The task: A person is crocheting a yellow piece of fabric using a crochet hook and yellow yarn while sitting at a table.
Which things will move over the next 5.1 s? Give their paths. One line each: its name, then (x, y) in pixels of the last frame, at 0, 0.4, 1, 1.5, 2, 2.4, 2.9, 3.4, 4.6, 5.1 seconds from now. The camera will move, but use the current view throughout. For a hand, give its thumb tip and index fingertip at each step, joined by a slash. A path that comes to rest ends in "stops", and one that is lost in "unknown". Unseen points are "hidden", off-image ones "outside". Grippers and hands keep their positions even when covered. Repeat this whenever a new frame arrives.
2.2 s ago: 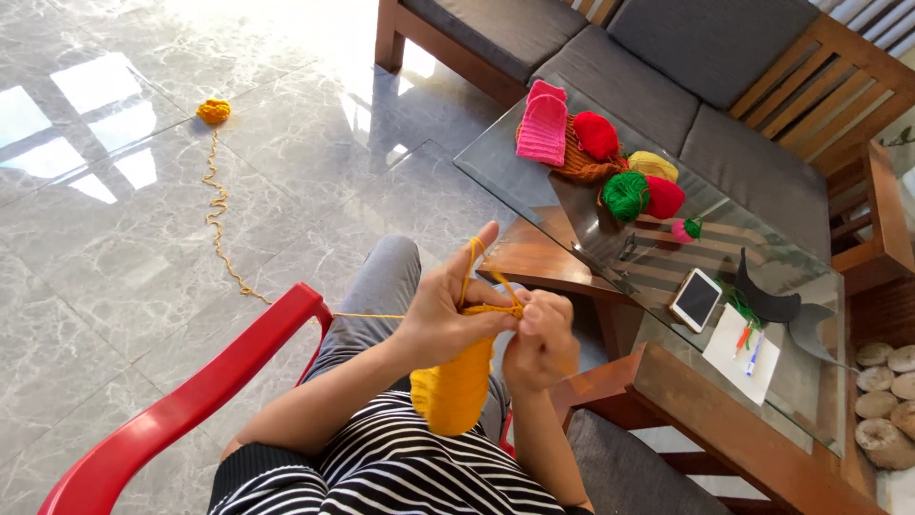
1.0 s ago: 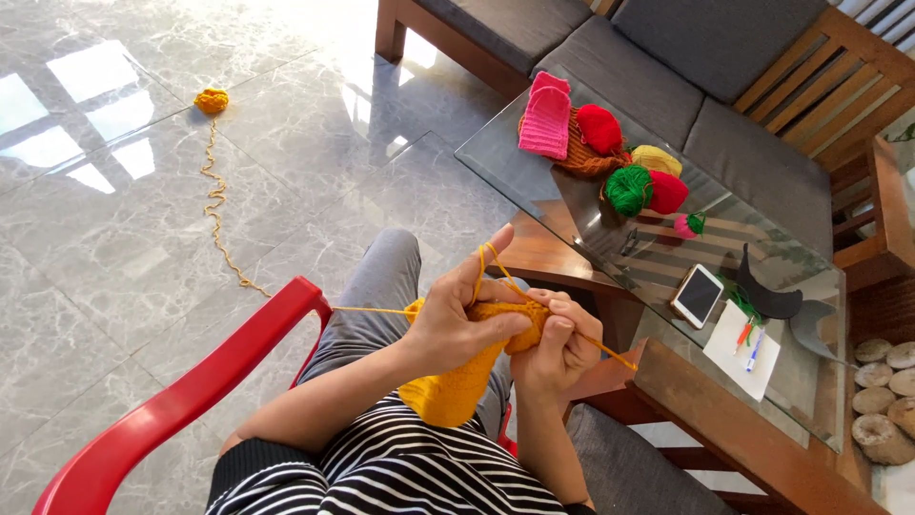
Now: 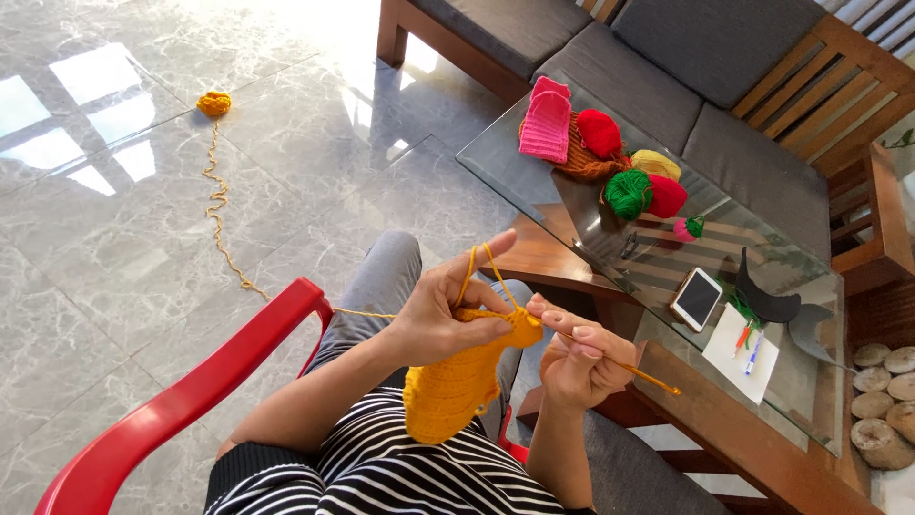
yellow crocheted fabric: (452, 386) (452, 390) (450, 393) (475, 384) (473, 387) (463, 382) (459, 378) (455, 391) (493, 390) (505, 384)
orange crochet hook: (608, 360) (606, 370) (600, 349) (594, 328) (588, 341) (587, 309) (599, 331) (541, 358) (603, 340) (612, 358)
left hand: (508, 338)/(512, 236) (508, 341)/(521, 245) (494, 341)/(530, 274) (530, 333)/(521, 246) (524, 340)/(524, 251) (516, 339)/(526, 261) (507, 335)/(517, 265) (520, 327)/(514, 239) (516, 340)/(477, 203) (475, 279)/(450, 293)
right hand: (594, 354)/(578, 338) (591, 366)/(577, 350) (607, 353)/(585, 342) (578, 316)/(566, 316) (584, 337)/(571, 328) (604, 313)/(582, 310) (592, 328)/(573, 325) (525, 331)/(524, 329) (590, 328)/(574, 322) (602, 351)/(590, 342)

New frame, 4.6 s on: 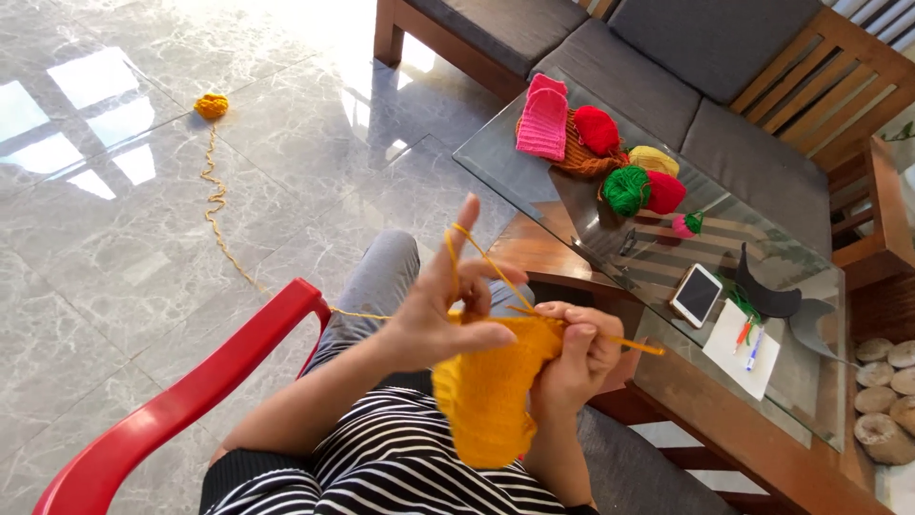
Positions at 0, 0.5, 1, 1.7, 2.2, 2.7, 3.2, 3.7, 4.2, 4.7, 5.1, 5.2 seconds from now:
yellow crocheted fabric: (490, 389) (503, 383) (461, 377) (458, 383) (441, 396) (474, 391) (463, 377) (445, 401) (448, 390) (441, 398) (451, 368) (459, 370)
orange crochet hook: (600, 338) (609, 355) (561, 381) (593, 364) (580, 331) (549, 354) (585, 358) (587, 348) (592, 356) (577, 332) (584, 325) (574, 326)
left hand: (513, 338)/(472, 201) (471, 277)/(446, 292) (530, 327)/(478, 206) (506, 337)/(488, 215) (494, 344)/(522, 248) (513, 323)/(497, 234) (507, 325)/(483, 214) (486, 354)/(532, 274) (488, 356)/(526, 274) (465, 348)/(526, 292) (506, 331)/(518, 256) (516, 333)/(517, 249)
right hand: (587, 326)/(572, 320) (599, 348)/(587, 340) (541, 349)/(541, 340) (584, 362)/(571, 346) (589, 333)/(567, 332) (516, 316)/(522, 309) (565, 354)/(550, 331) (600, 352)/(574, 344) (586, 354)/(562, 342) (584, 332)/(561, 332) (587, 324)/(564, 321) (577, 321)/(555, 318)

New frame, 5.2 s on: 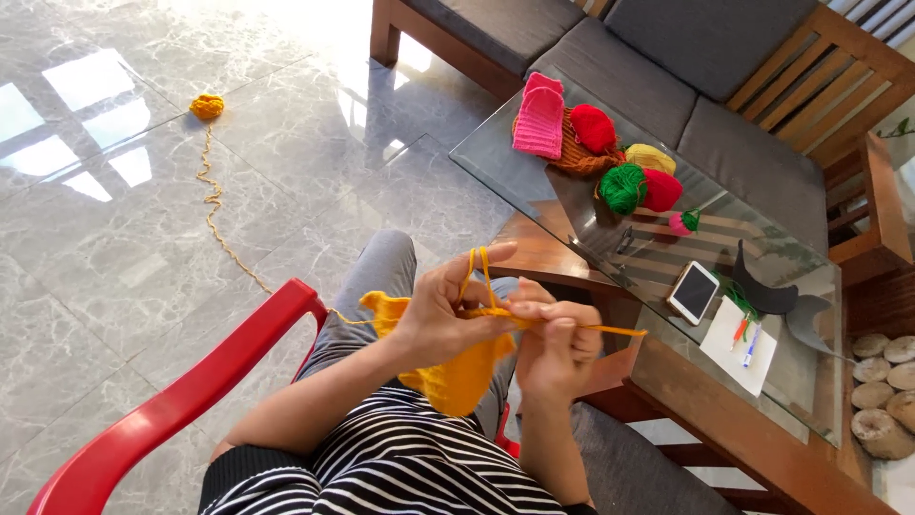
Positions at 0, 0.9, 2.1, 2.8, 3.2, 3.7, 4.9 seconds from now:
yellow crocheted fabric: (455, 369) (468, 386) (444, 381) (451, 386) (467, 378) (453, 382) (470, 373)
orange crochet hook: (569, 323) (579, 325) (529, 353) (589, 344) (580, 346) (546, 350) (558, 356)
left hand: (511, 331)/(512, 247) (510, 336)/(508, 239) (501, 321)/(485, 229) (495, 336)/(510, 262) (513, 331)/(515, 249) (510, 328)/(502, 232) (508, 321)/(508, 247)
right hand: (572, 318)/(551, 315) (583, 329)/(566, 319) (509, 328)/(513, 323) (591, 346)/(568, 340) (550, 319)/(543, 319) (521, 330)/(516, 317) (534, 318)/(531, 312)

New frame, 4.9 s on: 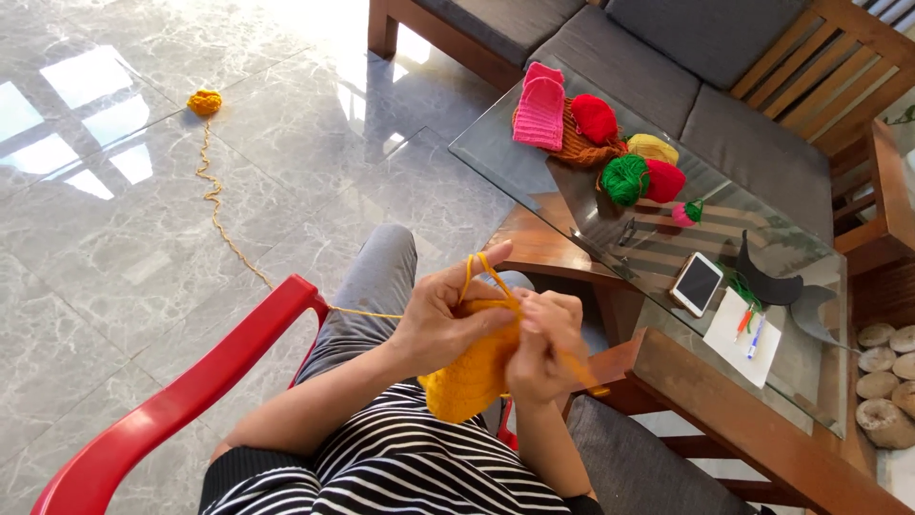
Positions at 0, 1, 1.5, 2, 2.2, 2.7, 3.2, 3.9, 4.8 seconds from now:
yellow crocheted fabric: (469, 370) (443, 382) (441, 384) (441, 382) (441, 391) (440, 390) (435, 378) (447, 396) (455, 367)
orange crochet hook: (558, 352) (598, 342) (594, 342) (591, 349) (583, 338) (570, 358) (589, 342) (588, 345) (556, 307)
left hand: (507, 318)/(506, 243) (495, 329)/(516, 272) (482, 339)/(516, 288) (483, 334)/(515, 277) (468, 327)/(507, 285) (472, 319)/(514, 280) (506, 331)/(520, 279) (485, 327)/(514, 292) (509, 312)/(504, 252)
right hand: (532, 314)/(530, 308) (596, 338)/(575, 326) (592, 339)/(569, 334) (581, 342)/(564, 332) (579, 334)/(558, 326) (560, 350)/(548, 338) (588, 337)/(569, 330) (587, 343)/(567, 334) (539, 298)/(524, 299)

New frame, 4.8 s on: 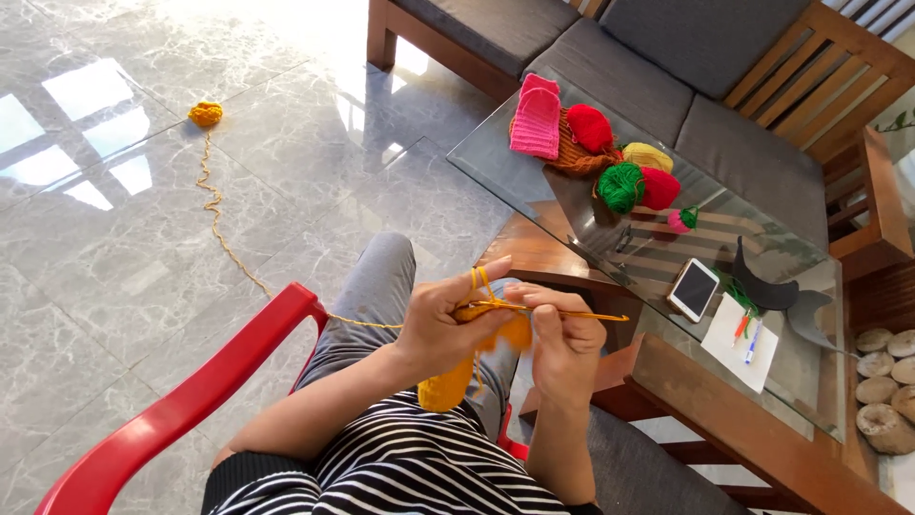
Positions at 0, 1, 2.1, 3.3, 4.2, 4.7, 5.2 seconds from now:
yellow crocheted fabric: (455, 372) (468, 375) (452, 383) (455, 378) (458, 388) stops
orange crochet hook: (555, 312) (579, 316) (581, 312) (582, 384) (530, 358) (567, 332) (569, 334)
left hand: (508, 318)/(502, 258) (522, 340)/(477, 215) (491, 349)/(489, 244) (493, 351)/(493, 246) (503, 335)/(498, 251) (496, 355)/(500, 252) (498, 344)/(497, 249)
right hand: (537, 303)/(523, 305) (581, 305)/(556, 309) (589, 314)/(562, 313) (570, 376)/(551, 356) (515, 334)/(516, 324) (558, 327)/(537, 318) (553, 325)/(534, 315)

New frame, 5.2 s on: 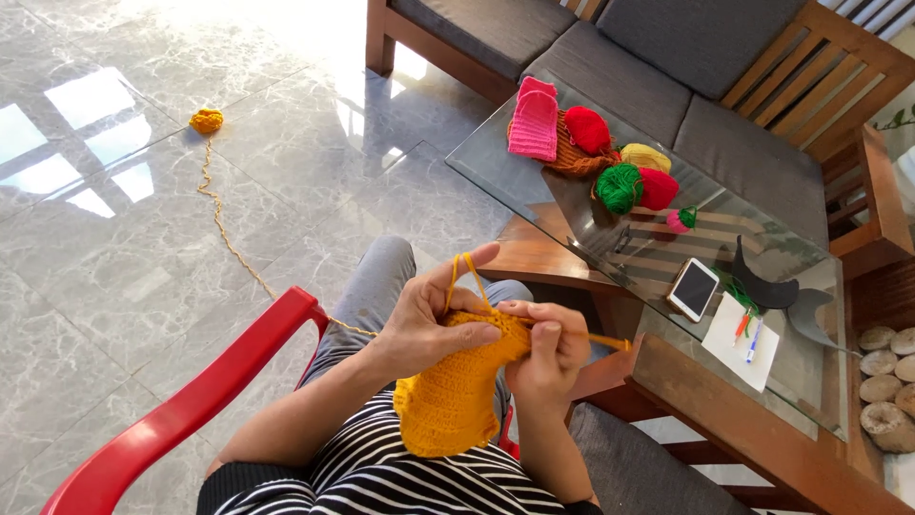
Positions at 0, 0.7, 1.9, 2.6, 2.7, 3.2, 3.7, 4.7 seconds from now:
orange crochet hook: (568, 332) (567, 347) (536, 361) (529, 352) (545, 356) (539, 373) (555, 354) (533, 305)
left hand: (497, 343)/(495, 249) (495, 330)/(474, 231) (497, 317)/(462, 223) (494, 319)/(462, 228) (492, 319)/(456, 222) (493, 315)/(455, 216) (494, 355)/(490, 232) (490, 341)/(499, 248)
right hand: (551, 323)/(532, 314) (546, 331)/(533, 316) (525, 339)/(517, 325) (512, 328)/(506, 317) (524, 331)/(515, 319) (525, 362)/(525, 345) (532, 341)/(524, 328) (541, 299)/(520, 303)

